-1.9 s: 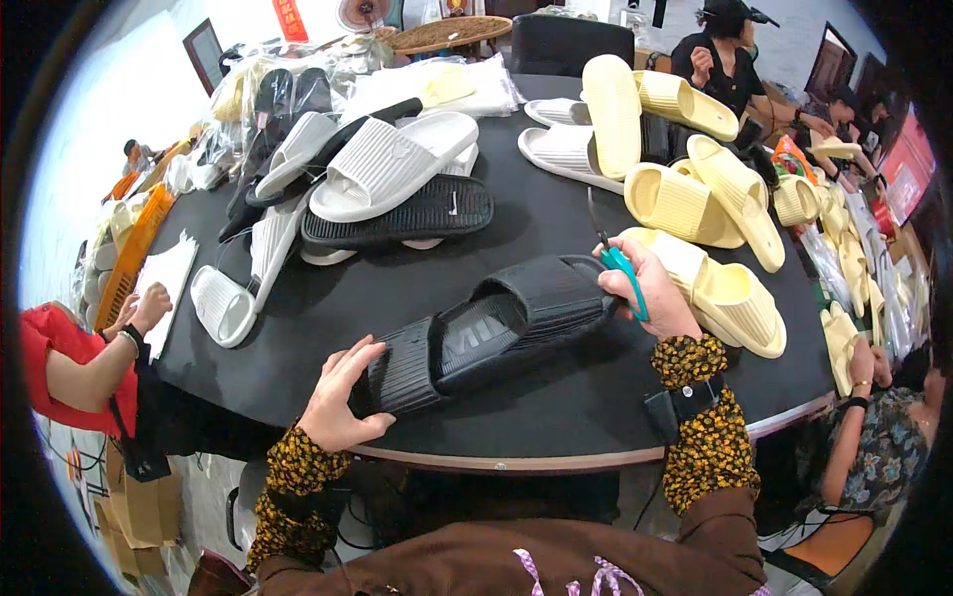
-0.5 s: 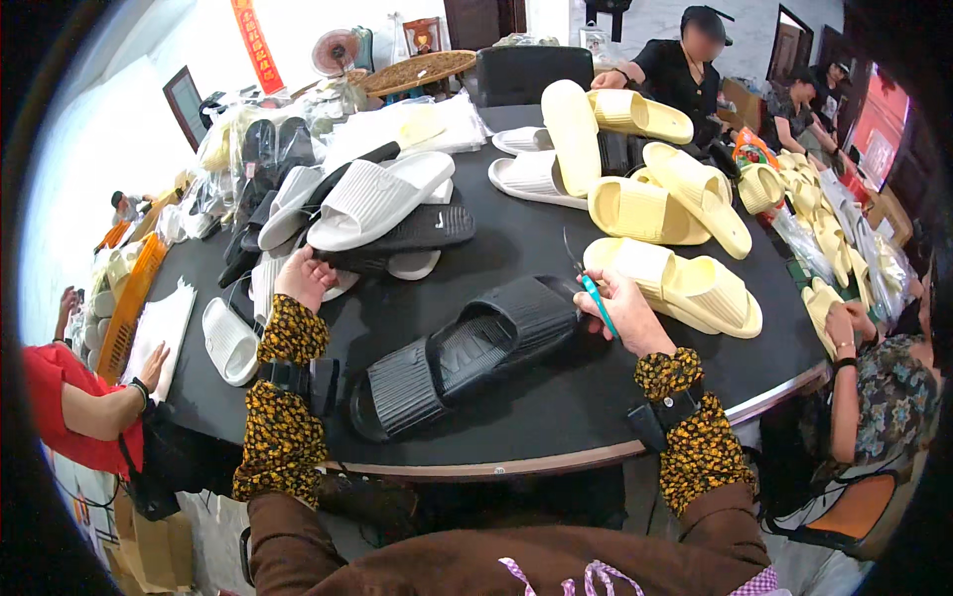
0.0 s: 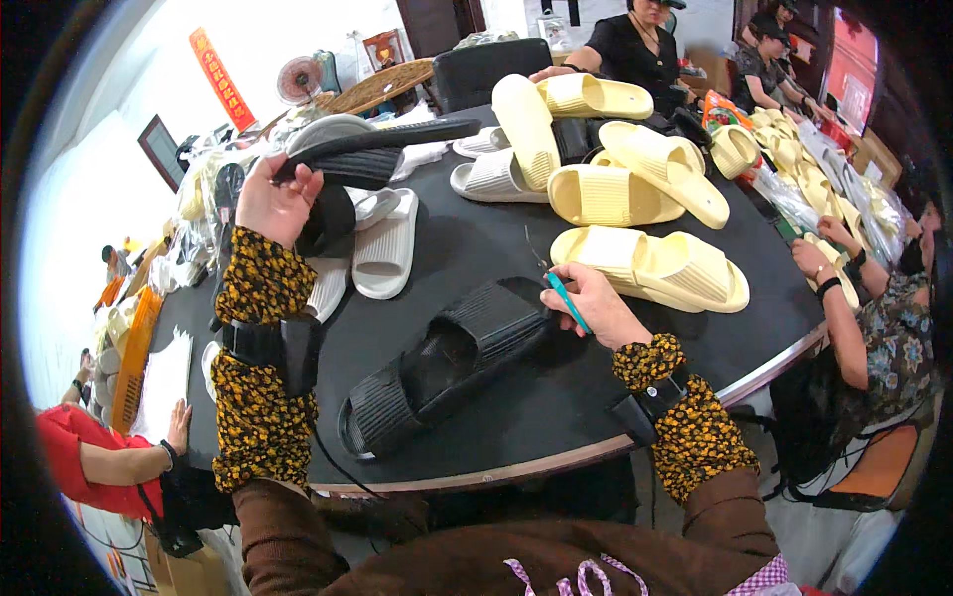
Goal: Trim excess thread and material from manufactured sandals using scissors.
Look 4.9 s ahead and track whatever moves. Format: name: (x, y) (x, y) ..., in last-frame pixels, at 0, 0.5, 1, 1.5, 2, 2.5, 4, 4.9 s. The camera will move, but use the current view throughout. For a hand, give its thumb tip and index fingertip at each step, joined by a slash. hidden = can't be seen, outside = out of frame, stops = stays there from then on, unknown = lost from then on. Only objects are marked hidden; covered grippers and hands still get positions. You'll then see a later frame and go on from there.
teal-handled scissors: (555, 286) (553, 287) (554, 287) (541, 291) (533, 295) (556, 297) (563, 269) (556, 285)
nested pair of black sandals: (447, 365) (447, 365) (447, 365) (447, 365) (447, 365) (447, 365) (487, 116) (591, 127)
black ribbed sandal: (372, 149) (360, 64) (373, 12) (572, 74) (679, 143) (740, 180) (770, 315) (770, 315)
black ribbed sandal: (328, 218) (326, 175) (387, 155) (566, 50) (665, 204) (686, 200) (697, 208) (697, 208)
white ribbed sandal: (341, 187) (360, 144) hidden hidden hidden (350, 177) stops
left hand: (282, 156)/(283, 161) (243, 84)/(250, 94) (273, 20)/(279, 31) outside (586, 105)/(591, 114) (519, 219)/(520, 208) (401, 160)/(416, 156) (516, 211)/(503, 183)
right hand: (545, 296)/(548, 281) (542, 299)/(545, 282) (541, 297)/(546, 281) (533, 303)/(534, 288) (524, 303)/(529, 283) (540, 301)/(542, 282) (554, 270)/(553, 266) (543, 282)/(547, 274)

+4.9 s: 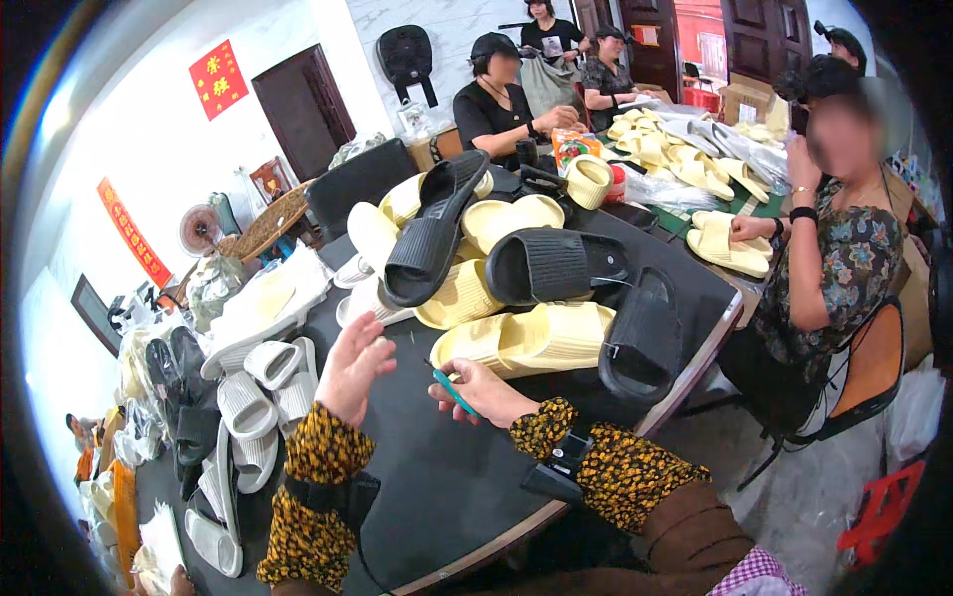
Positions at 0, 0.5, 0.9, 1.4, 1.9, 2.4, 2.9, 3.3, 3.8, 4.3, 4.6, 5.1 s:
teal-handled scissors: (447, 386) (451, 377) (461, 384) (456, 382) (446, 388) (461, 370) (459, 372) (436, 386) (349, 451) (358, 459) (355, 466) (357, 474)
white ribbed sandal: (274, 362) (274, 362) (274, 362) (274, 362) (274, 362) (299, 353) (319, 409) (322, 408) (315, 419) stops
white ribbed sandal: (298, 390) (298, 390) (298, 390) (298, 390) (298, 390) (343, 394) (358, 459) (367, 456) stops
white ribbed sandal: (257, 333) (257, 333) (257, 333) (257, 333) (257, 333) (261, 344) (283, 367) stops
left hand: (380, 340)/(368, 315) (548, 446)/(561, 389) (577, 451)/(593, 395) (291, 409)/(282, 396) (282, 401)/(273, 397) (329, 362)/(334, 358) (333, 450)/(342, 447) (312, 466)/(322, 469) (311, 469)/(320, 472) stops
right hand: (430, 390)/(439, 378) (438, 383)/(439, 374) (440, 387)/(444, 374) (441, 392)/(445, 381) (430, 397)/(435, 384) (445, 379)/(446, 368) (442, 379)/(445, 365) (428, 378)/(421, 374) (342, 459)/(334, 443) (351, 477)/(338, 446) (350, 482)/(337, 453) (351, 490)/(340, 464)

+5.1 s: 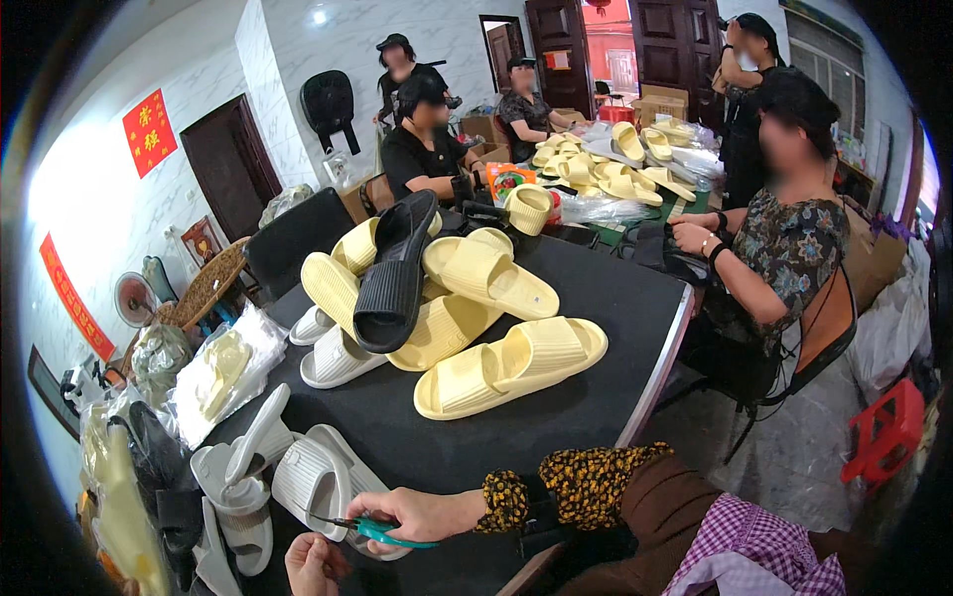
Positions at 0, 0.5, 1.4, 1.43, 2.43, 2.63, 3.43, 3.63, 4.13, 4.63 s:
teal-handled scissors: (371, 529) (377, 512) (385, 527) (383, 527) (390, 536) (385, 536) (388, 532) (383, 532) (383, 540) (390, 535)
white ribbed sandal: (311, 483) (304, 481) (301, 497) (301, 498) (290, 508) (289, 510) (291, 510) (291, 508) (296, 503) (297, 502)
left hand: (317, 536)/(325, 542) (318, 530)/(324, 528) (323, 530)/(331, 528) (323, 530)/(330, 529) (322, 537)/(323, 532) (322, 537)/(323, 533) (318, 536)/(323, 533) (320, 536)/(323, 533) (321, 535)/(322, 534) (303, 531)/(304, 530)
right hand: (371, 547)/(349, 524) (379, 528)/(356, 502) (389, 547)/(370, 521) (390, 547)/(371, 522) (406, 537)/(376, 518) (402, 537)/(374, 518) (403, 533)/(375, 514) (398, 532)/(370, 513) (399, 538)/(372, 524) (403, 537)/(384, 521)

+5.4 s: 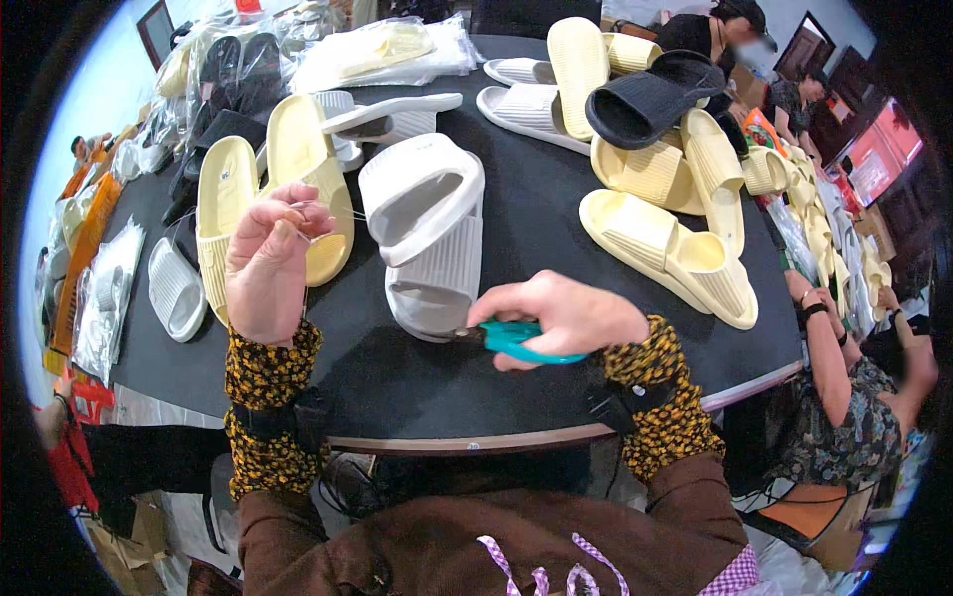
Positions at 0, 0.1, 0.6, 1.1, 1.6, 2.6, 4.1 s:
teal-handled scissors: (506, 338) (546, 303) (530, 219) (603, 196) (614, 202) (577, 211) (595, 226)
white ribbed sandal: (421, 194) (416, 197) (442, 233) (480, 208) (490, 207) (445, 235) (488, 251)
white ribbed sandal: (435, 271) (435, 271) (435, 271) (442, 294) (431, 289) (327, 365) (403, 347)
left hand: (281, 225)/(295, 218) (282, 230)/(297, 225) (439, 347)/(448, 348) (391, 305)/(405, 276) (379, 249)/(361, 213) (220, 310)/(259, 292) (160, 418)/(170, 406)
right hand: (499, 354)/(474, 322) (521, 321)/(494, 286) (514, 236)/(520, 199) (584, 213)/(580, 176) (600, 217)/(593, 182) (560, 232)/(554, 186) (578, 242)/(570, 205)

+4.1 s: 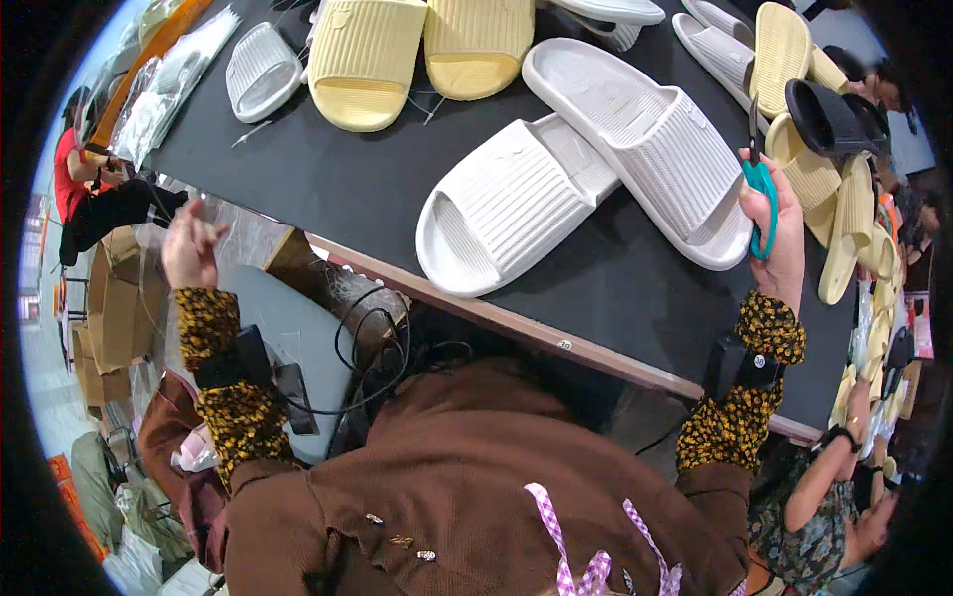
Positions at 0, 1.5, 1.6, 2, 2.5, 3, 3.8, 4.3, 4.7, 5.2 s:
teal-handled scissors: (758, 183) (771, 185) (775, 185) (781, 180) (762, 177) (753, 175) (722, 183) (702, 180) (716, 174) (776, 167)
white ribbed sandal: (648, 149) (641, 117) (646, 118) (667, 99) (644, 114) (643, 123) outside outside (635, 38) (681, 77)
white ribbed sandal: (514, 204) (517, 187) (518, 185) (539, 149) (549, 152) (577, 220) (615, 92) (617, 100) (608, 144) (632, 184)
left hand: (185, 209)/(201, 199) (531, 230)/(543, 166) (535, 225)/(544, 166) (596, 143)/(547, 110) (618, 130)/(597, 97) (638, 178)/(648, 141) (619, 87)/(590, 21) (608, 107)/(589, 20) (625, 155)/(632, 89) (632, 182)/(657, 115)
right hand: (741, 188)/(740, 152) (763, 196)/(760, 156) (767, 197)/(763, 156) (770, 181)/(771, 151) (754, 184)/(754, 148) (741, 181)/(740, 148) (700, 196)/(722, 149) (693, 185)/(713, 155) (707, 184)/(732, 146) (763, 165)/(785, 153)

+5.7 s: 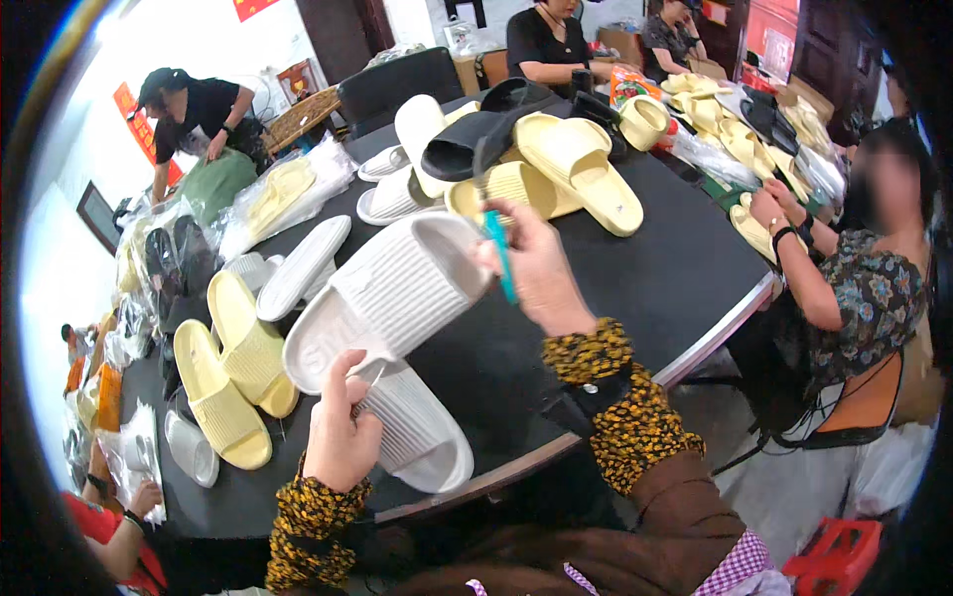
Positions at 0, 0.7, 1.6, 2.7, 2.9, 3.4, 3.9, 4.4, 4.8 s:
teal-handled scissors: (494, 235) (580, 215) (515, 254) (701, 210) (654, 213) (557, 238) (547, 250) (532, 256) (502, 264)
white ribbed sandal: (390, 298) (507, 291) (457, 329) (578, 248) (578, 248) (578, 248) (578, 248) (578, 248) hidden
white ribbed sandal: (410, 420) (403, 407) (402, 408) (514, 260) (514, 260) (514, 260) (514, 260) (514, 260) hidden
white ribbed sandal: (304, 267) (304, 267) (304, 267) (290, 245) (275, 212) (282, 197) (292, 191) (340, 212) (346, 269)
white ribbed sandal: (250, 273) (250, 273) (250, 273) (250, 273) (301, 283) (336, 263) (356, 255) (385, 288) (408, 299)
left hand: (359, 417)/(356, 356) (385, 469)/(349, 406) (377, 471)/(344, 413) (244, 266)/(238, 273) (225, 256)/(238, 259) (227, 242)/(243, 237) (228, 241)/(246, 232) (275, 287)/(292, 270) (295, 328)/(310, 310)
right hand: (476, 250)/(483, 212) (567, 231)/(564, 200) (503, 269)/(500, 248) (691, 205)/(713, 189) (640, 210)/(655, 182) (540, 245)/(552, 208) (532, 260)/(543, 225) (519, 269)/(516, 232) (486, 278)/(480, 237)

